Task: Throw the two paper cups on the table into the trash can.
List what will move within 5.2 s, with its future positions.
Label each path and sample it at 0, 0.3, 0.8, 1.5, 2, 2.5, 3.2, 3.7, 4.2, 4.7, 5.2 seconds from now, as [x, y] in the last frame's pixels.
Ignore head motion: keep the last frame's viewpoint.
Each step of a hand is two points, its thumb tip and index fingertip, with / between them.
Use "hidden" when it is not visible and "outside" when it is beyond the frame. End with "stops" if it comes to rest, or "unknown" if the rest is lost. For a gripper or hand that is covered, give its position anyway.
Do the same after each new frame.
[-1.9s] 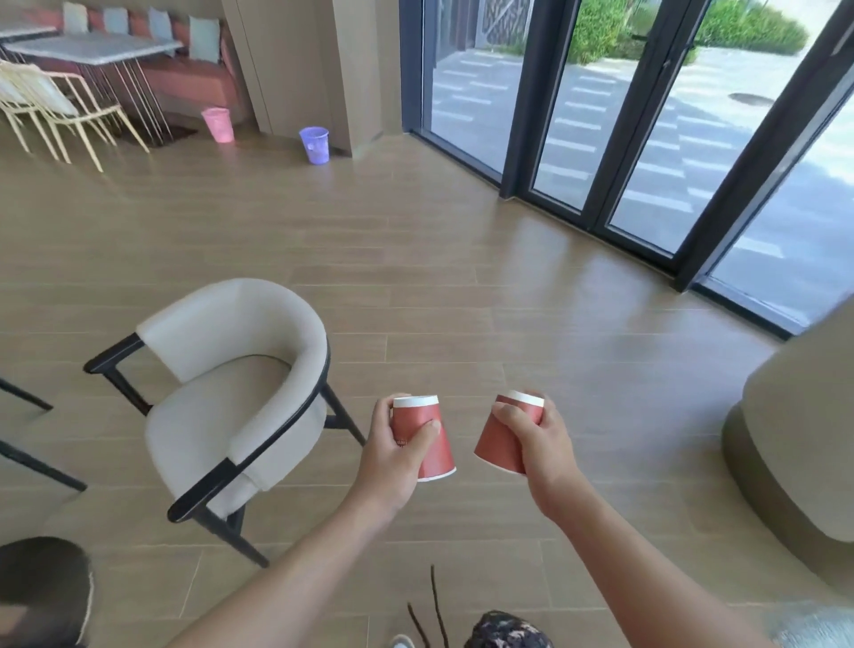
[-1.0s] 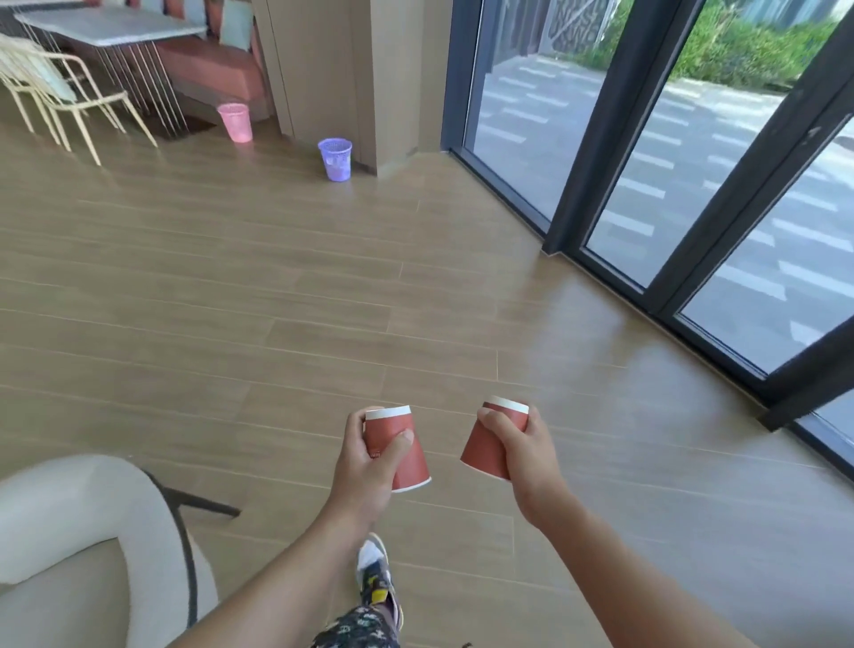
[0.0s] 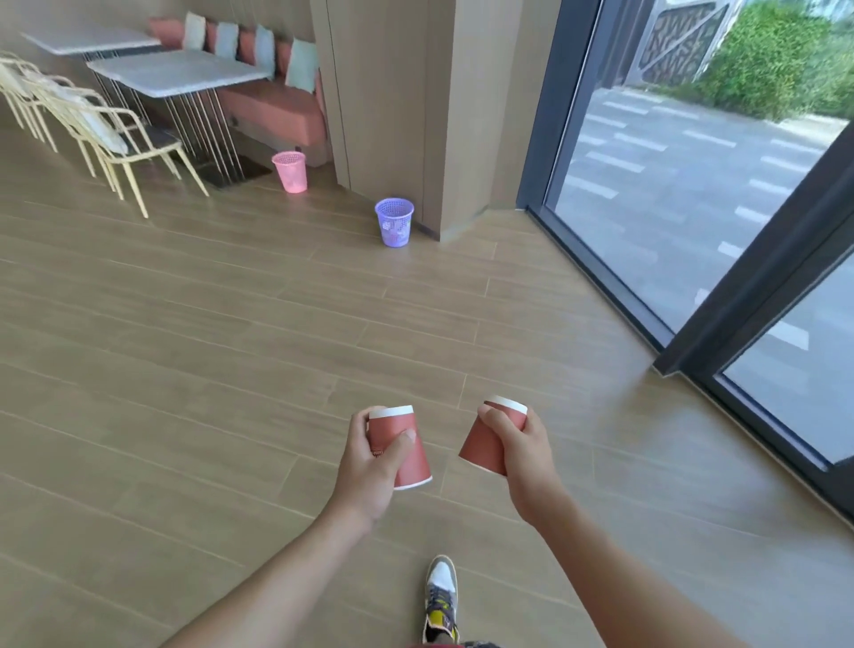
red paper cup: [399, 446] [384, 375] [359, 303] [363, 245] [373, 214] [376, 196] [367, 220] [367, 224] [383, 222] [394, 222] [394, 222]
red paper cup: [491, 436] [466, 360] [429, 285] [421, 234] [422, 198] [422, 187] [412, 213] [402, 213] stops
left hand: [413, 438]/[393, 414] [394, 284]/[380, 282] [347, 186]/[337, 188] [364, 127]/[355, 128] [368, 97]/[364, 103] [361, 86]/[360, 90] [366, 101]/[364, 106] [367, 101]/[364, 110] [374, 111]/[374, 116] [375, 107]/[372, 115] [379, 98]/[381, 98]
right hand: [476, 410]/[486, 407] [448, 277]/[453, 278] [390, 176]/[394, 184] [395, 126]/[398, 134] [396, 96]/[398, 100] [390, 89]/[392, 94] [395, 114]/[395, 121] [401, 120]/[401, 126] [407, 120]/[405, 122] [412, 119]/[411, 120] [412, 101]/[413, 106]

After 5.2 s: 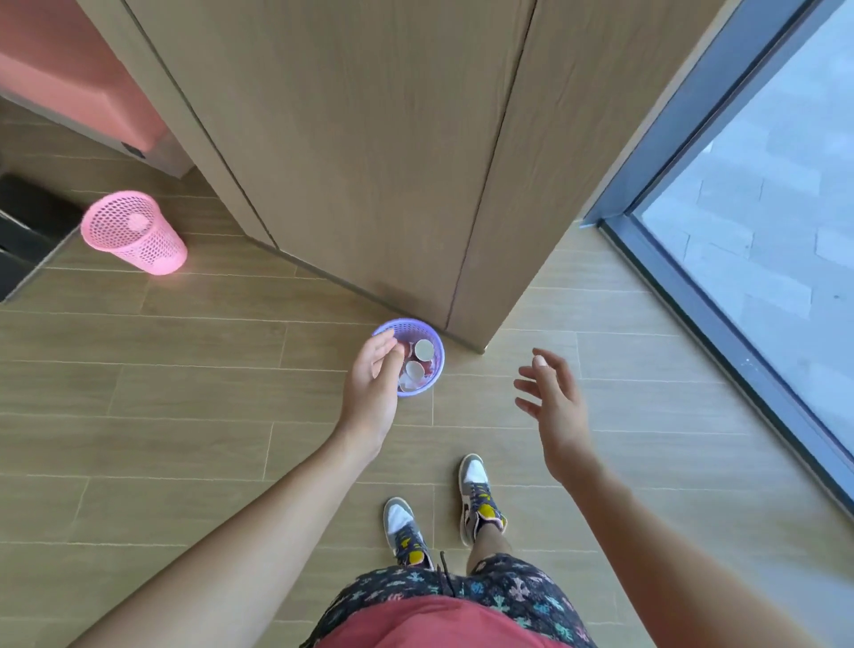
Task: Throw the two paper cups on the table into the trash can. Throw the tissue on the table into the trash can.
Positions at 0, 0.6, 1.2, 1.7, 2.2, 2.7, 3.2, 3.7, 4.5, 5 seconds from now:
left hand: [399, 346]/[400, 332] [790, 537]/[780, 499] unknown
right hand: [535, 359]/[528, 354] outside unknown

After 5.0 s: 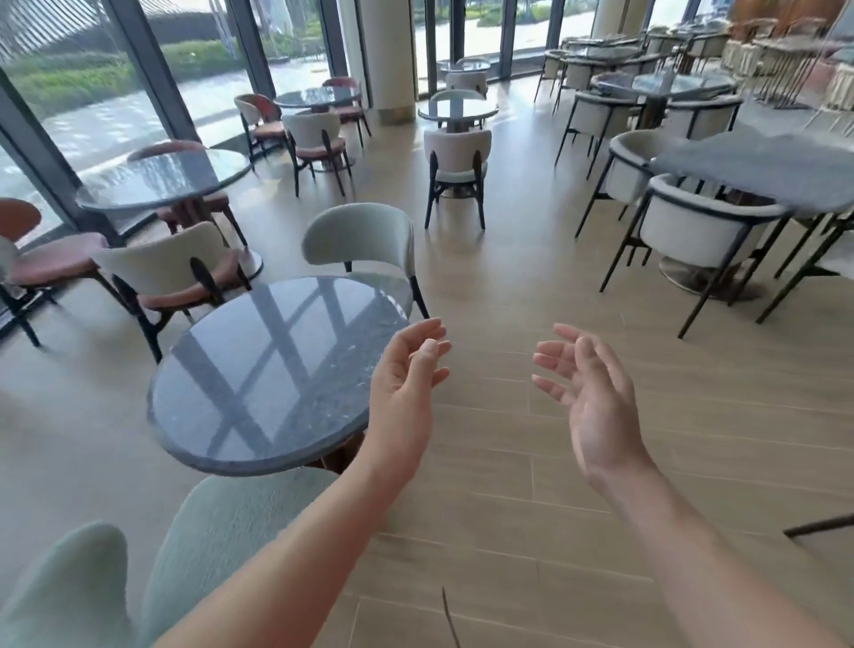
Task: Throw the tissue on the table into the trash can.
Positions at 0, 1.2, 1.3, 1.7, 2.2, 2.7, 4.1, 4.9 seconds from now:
left hand: [430, 344]/[443, 325] [473, 106]/[475, 103] [475, 100]/[478, 97] [499, 87]/[502, 85] [520, 67]/[521, 66] [518, 56]/[519, 56] [532, 41]/[532, 41] [537, 35]/[538, 34]
right hand: [582, 339]/[554, 331] [521, 86]/[513, 96] [521, 80]/[514, 91] [538, 80]/[532, 84] [552, 55]/[548, 60] [545, 44]/[542, 52] [549, 34]/[547, 40] [553, 29]/[550, 33]

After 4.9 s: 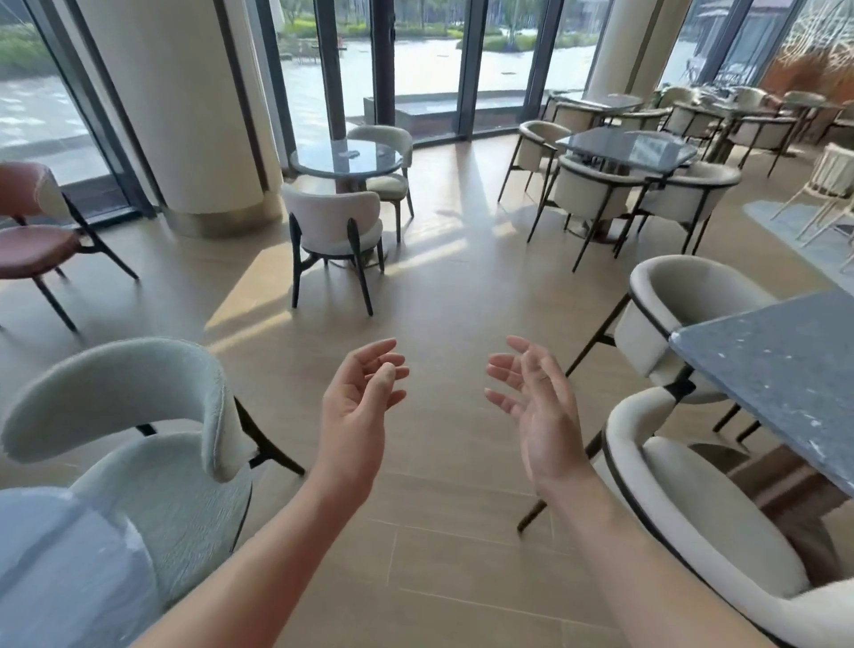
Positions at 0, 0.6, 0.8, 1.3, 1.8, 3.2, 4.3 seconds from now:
left hand: [388, 368]/[397, 346] [405, 200]/[408, 194] [408, 167]/[411, 164] [438, 133]/[439, 132] [440, 116]/[439, 116] [394, 107]/[394, 104] [358, 129]/[355, 128]
right hand: [526, 353]/[503, 342] [474, 192]/[465, 196] [470, 163]/[461, 166] [486, 129]/[479, 134] [476, 114]/[470, 120] [412, 97]/[409, 101] [375, 141]/[373, 142]

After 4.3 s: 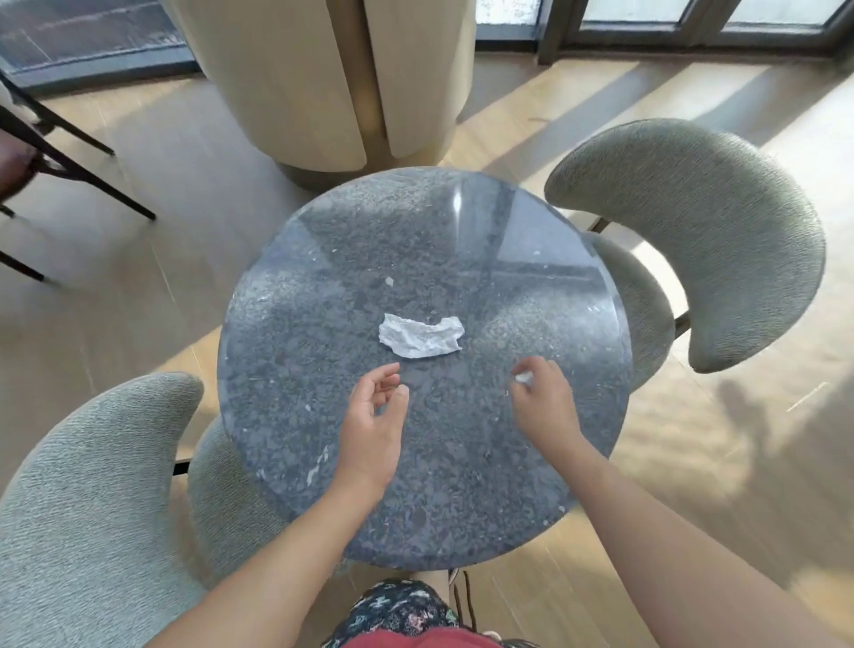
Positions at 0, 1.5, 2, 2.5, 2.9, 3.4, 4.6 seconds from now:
large crumpled white tissue: [420, 335] [427, 365] [216, 602] outside hidden hidden hidden
small crumpled white tissue: [523, 378] [623, 361] [437, 485] outside hidden hidden hidden
left hand: [402, 385]/[400, 365] [426, 373]/[433, 327] [213, 593]/[195, 584] outside unknown
right hand: [522, 381]/[515, 375] [580, 367]/[587, 358] [377, 465]/[397, 493] outside unknown

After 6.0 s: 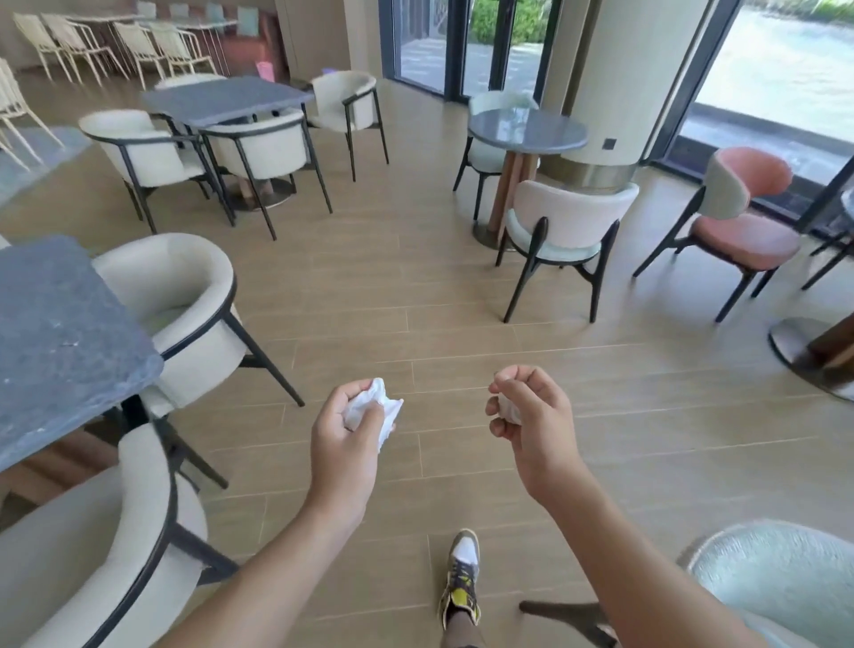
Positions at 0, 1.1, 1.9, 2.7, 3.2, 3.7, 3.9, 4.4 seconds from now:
large crumpled white tissue: [375, 409] [398, 106] [412, 62] [406, 44] [414, 29] [406, 22] [402, 18] [400, 16]
small crumpled white tissue: [510, 408] [447, 108] [448, 56] [429, 45] [435, 27] [425, 19] [420, 17] [417, 15]
left hand: [382, 396]/[381, 386] [401, 106]/[403, 94] [413, 63]/[414, 54] [407, 46]/[408, 40] [415, 30]/[415, 24] [407, 23]/[407, 17] [403, 18]/[403, 13] [400, 16]/[401, 12]
right hand: [494, 386]/[499, 385] [442, 101]/[444, 101] [444, 50]/[445, 52] [427, 42]/[428, 42] [433, 23]/[434, 24] [422, 17]/[424, 17] [418, 15]/[419, 15] [414, 13]/[415, 12]

